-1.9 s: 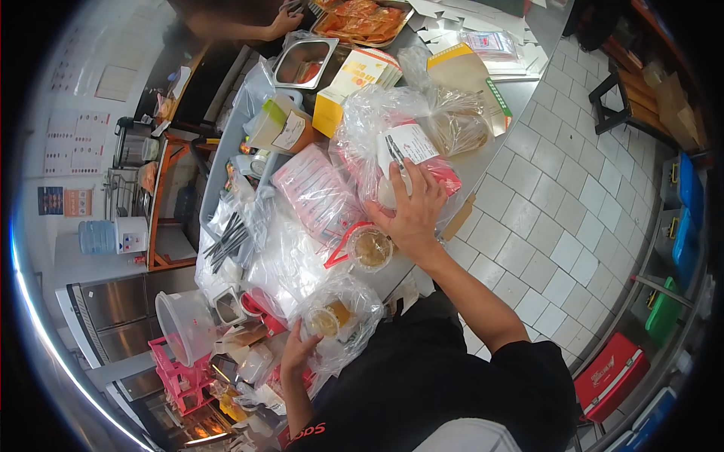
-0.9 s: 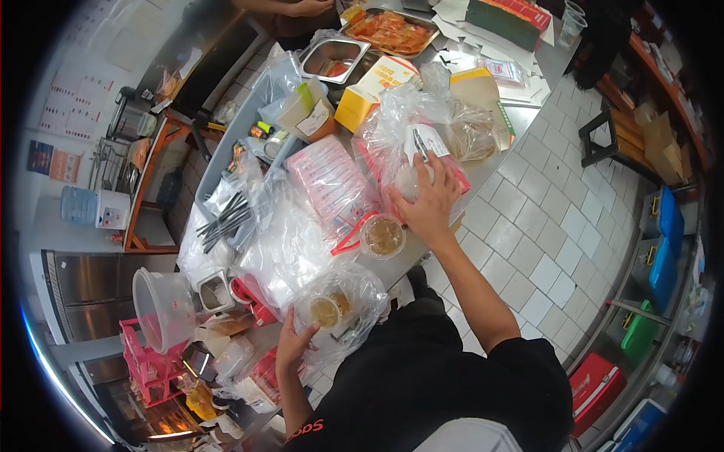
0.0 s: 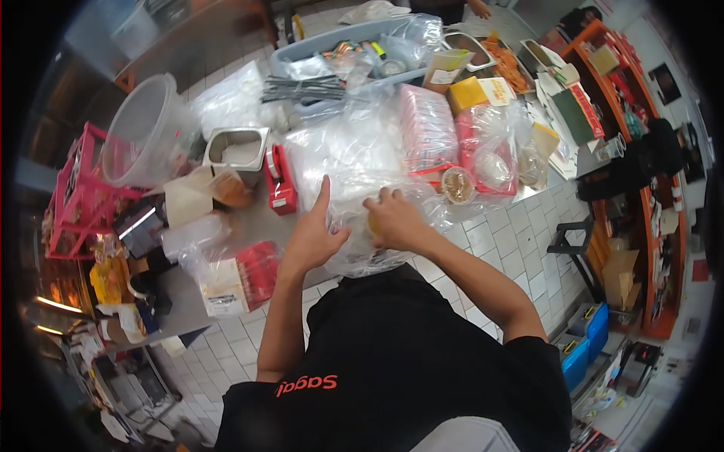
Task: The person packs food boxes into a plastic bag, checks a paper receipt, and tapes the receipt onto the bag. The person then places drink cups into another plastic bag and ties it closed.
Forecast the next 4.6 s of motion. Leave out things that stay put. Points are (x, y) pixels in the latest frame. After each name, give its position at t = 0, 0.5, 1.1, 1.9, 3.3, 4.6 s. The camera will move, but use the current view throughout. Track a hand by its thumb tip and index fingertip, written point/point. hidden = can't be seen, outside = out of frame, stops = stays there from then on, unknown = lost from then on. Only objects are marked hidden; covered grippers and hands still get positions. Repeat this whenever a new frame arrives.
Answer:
clear plastic carrier bag: (379, 226) (379, 227) (381, 234) (387, 236) (404, 224) (406, 208)
lidded cup of yellow drink: (379, 224) (400, 216) (400, 214) (438, 204) (418, 222) (418, 222)
left hand: (348, 230)/(322, 175) (334, 233)/(313, 177) (365, 263)/(337, 199) (373, 269)/(340, 213) (324, 220)/(320, 161) (321, 229)/(274, 146)
right hand: (381, 241)/(368, 203) (401, 236)/(389, 201) (402, 222)/(394, 198) (456, 227)/(430, 176) (485, 185)/(484, 170) (509, 232)/(512, 157)

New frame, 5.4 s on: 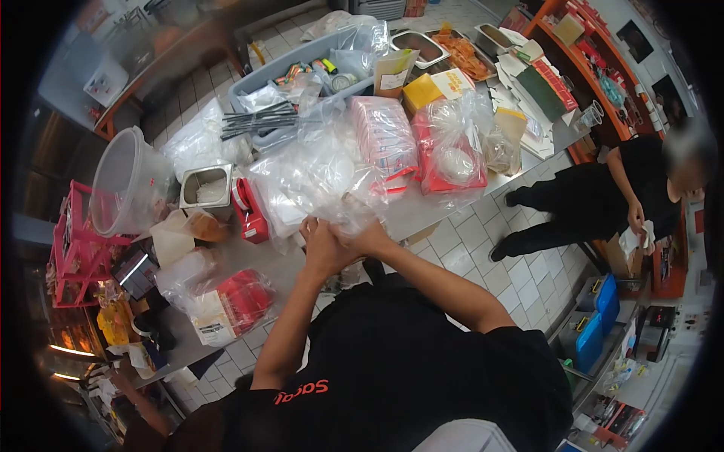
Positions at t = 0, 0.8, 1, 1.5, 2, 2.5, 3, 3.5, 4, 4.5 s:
clear plastic carrier bag: (337, 203) (330, 190) (334, 192) (351, 228) (305, 214) (303, 219) (309, 217) (332, 212) stops
lidded cup of yellow drink: hidden (317, 227) hidden hidden hidden hidden hidden (328, 249) hidden hidden
thin white zip tie: hidden hidden hidden hidden hidden hidden (219, 158) (356, 221) (341, 235) (347, 235)
left hand: (363, 252)/(341, 219) (301, 165)/(323, 173) (313, 159)/(310, 159) (331, 220)/(325, 200) (323, 233)/(312, 230) (326, 237)/(317, 235) (316, 232)/(308, 223) (322, 216)/(314, 218) (331, 219)/(327, 204) (334, 222)/(331, 216)
right hand: (332, 232)/(330, 211) (359, 212)/(353, 195) (351, 207)/(332, 189) (339, 216)/(327, 210) (209, 188)/(212, 184) (210, 189)/(210, 187) (210, 152)/(213, 151) (358, 223)/(361, 219) (335, 230)/(334, 224) (347, 228)/(350, 230)

